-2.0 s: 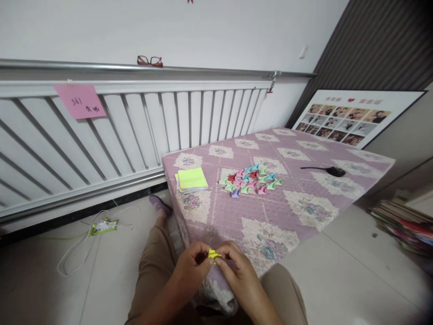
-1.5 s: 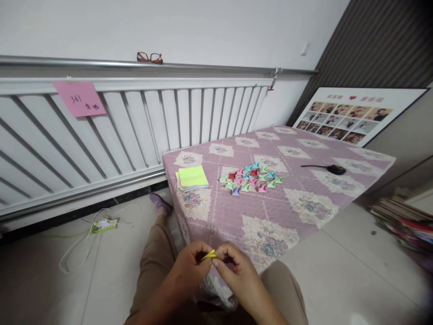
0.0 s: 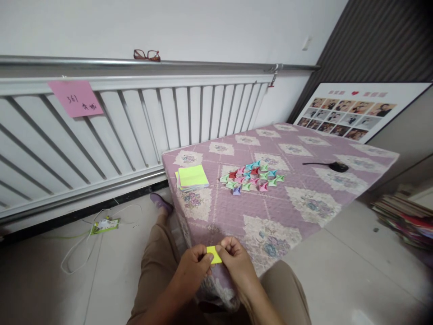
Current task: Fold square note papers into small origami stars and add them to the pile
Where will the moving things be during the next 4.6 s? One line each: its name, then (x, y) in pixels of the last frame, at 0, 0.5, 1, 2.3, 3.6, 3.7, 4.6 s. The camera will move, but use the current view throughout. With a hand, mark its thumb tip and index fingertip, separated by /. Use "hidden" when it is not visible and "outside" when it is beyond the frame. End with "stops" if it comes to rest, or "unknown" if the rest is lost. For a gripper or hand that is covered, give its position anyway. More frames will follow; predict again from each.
yellow origami star: (214, 255) (215, 252) (214, 259) (212, 251) (225, 253) stops
left hand: (212, 255)/(210, 264) (214, 258)/(212, 266) (211, 251)/(210, 256) (210, 241)/(208, 248) (217, 246)/(221, 247) (218, 246)/(221, 249) (219, 257)/(220, 258)
right hand: (216, 242)/(221, 248) (217, 243)/(220, 253) (216, 247)/(218, 255) (214, 255)/(220, 265) (233, 251)/(229, 251) (233, 251)/(229, 251) (230, 254)/(229, 258)

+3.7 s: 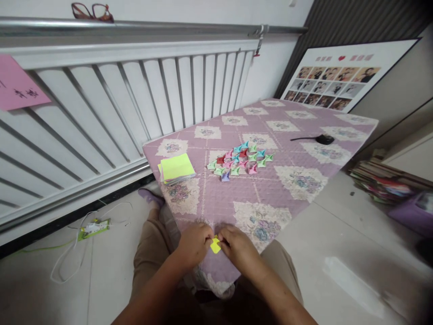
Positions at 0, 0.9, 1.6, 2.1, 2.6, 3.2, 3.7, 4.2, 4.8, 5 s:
left hand: (208, 239)/(212, 241) (210, 249)/(212, 250) (214, 263)/(218, 250) (206, 259)/(216, 247) (210, 247)/(212, 241) (206, 242)/(208, 245) (204, 251)/(208, 253) (204, 248)/(205, 253) (202, 243)/(201, 248) (202, 242)/(201, 245)
right hand: (224, 242)/(220, 243) (221, 245)/(220, 250) (226, 255)/(218, 246) (222, 241)/(222, 241) (223, 244)/(220, 237) (215, 242)/(215, 245) (214, 249)/(214, 251) (214, 246)/(214, 247) (213, 241)/(216, 245) (212, 241)/(216, 244)

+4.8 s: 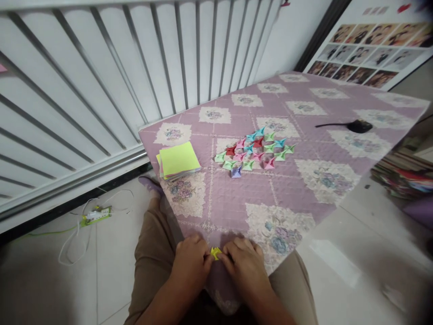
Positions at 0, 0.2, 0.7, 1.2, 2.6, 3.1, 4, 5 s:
yellow origami star: (215, 253) (216, 254) (214, 250) (217, 255) (224, 254) (218, 251) (225, 248) (259, 215)
left hand: (209, 254)/(207, 259) (209, 253)/(208, 255) (210, 254)/(208, 249) (209, 262)/(214, 258) (207, 257)/(213, 257) (206, 256)/(217, 250) (213, 256)/(219, 248) (213, 196)/(214, 188)
right hand: (221, 252)/(225, 257) (220, 251)/(225, 256) (220, 250)/(222, 248) (222, 262)/(223, 263) (237, 261)/(235, 263) (229, 253)/(224, 255) (238, 262)/(230, 245) (271, 213)/(267, 218)

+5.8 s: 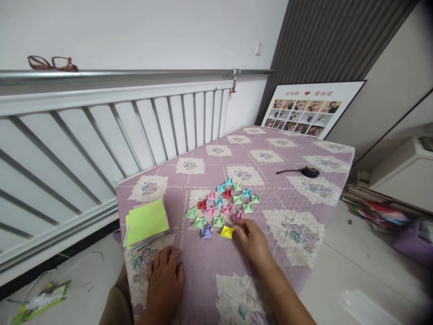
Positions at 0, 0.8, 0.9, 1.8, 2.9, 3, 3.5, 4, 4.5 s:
lime green note paper: (147, 221) (147, 221) (147, 221) (147, 221) (143, 216) (139, 217) (190, 324) outside outside
left hand: (176, 267)/(179, 253) (176, 266)/(180, 252) (176, 265)/(180, 251) (145, 234)/(147, 232) (138, 229)/(135, 235) (134, 230)/(134, 234) outside outside outside
right hand: (236, 227)/(235, 224) (229, 236)/(228, 234) (224, 242)/(225, 239) (196, 270)/(196, 266) (198, 272)/(196, 269) (198, 272)/(196, 269) (213, 297)/(211, 274) outside outside

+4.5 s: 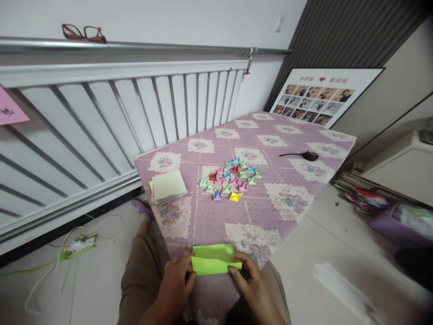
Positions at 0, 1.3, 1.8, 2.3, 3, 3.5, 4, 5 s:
left hand: (190, 272)/(195, 255) (212, 310)/(218, 274) (201, 315)/(209, 274) (198, 308)/(207, 274) (198, 280)/(199, 268) (199, 278)/(200, 268) (188, 272)/(190, 275) (190, 263)/(188, 267)
right hand: (232, 267)/(231, 258) (224, 268)/(219, 257) (209, 264)/(201, 263) (245, 250)/(246, 253) (212, 279)/(211, 270) (216, 276)/(213, 276) (215, 272)/(217, 276) (213, 262)/(217, 270)

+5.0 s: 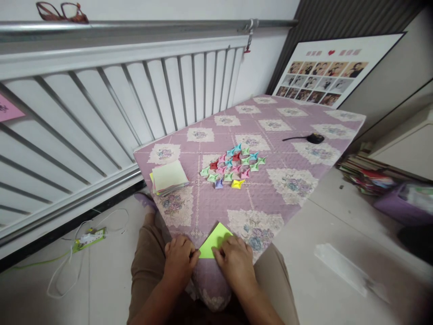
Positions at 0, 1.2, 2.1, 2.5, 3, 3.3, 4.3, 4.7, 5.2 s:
lime green note paper: (216, 242) (218, 240) (212, 245) (211, 243) (208, 243) (202, 236) (201, 247) (201, 247) (204, 243)
left hand: (195, 249)/(192, 253) (203, 259)/(207, 253) (206, 257)/(210, 246) (205, 257)/(208, 250) (194, 248)/(199, 250) (194, 235)/(194, 237) (189, 245)/(188, 228) (182, 262)/(189, 248) (187, 248)/(185, 252)
right hand: (217, 248)/(222, 254) (217, 255)/(217, 257) (223, 265)/(219, 253) (221, 261)/(218, 258) (226, 250)/(227, 231) (217, 250)/(218, 229) (206, 265)/(203, 251) (211, 259)/(205, 257) (209, 251)/(212, 256)

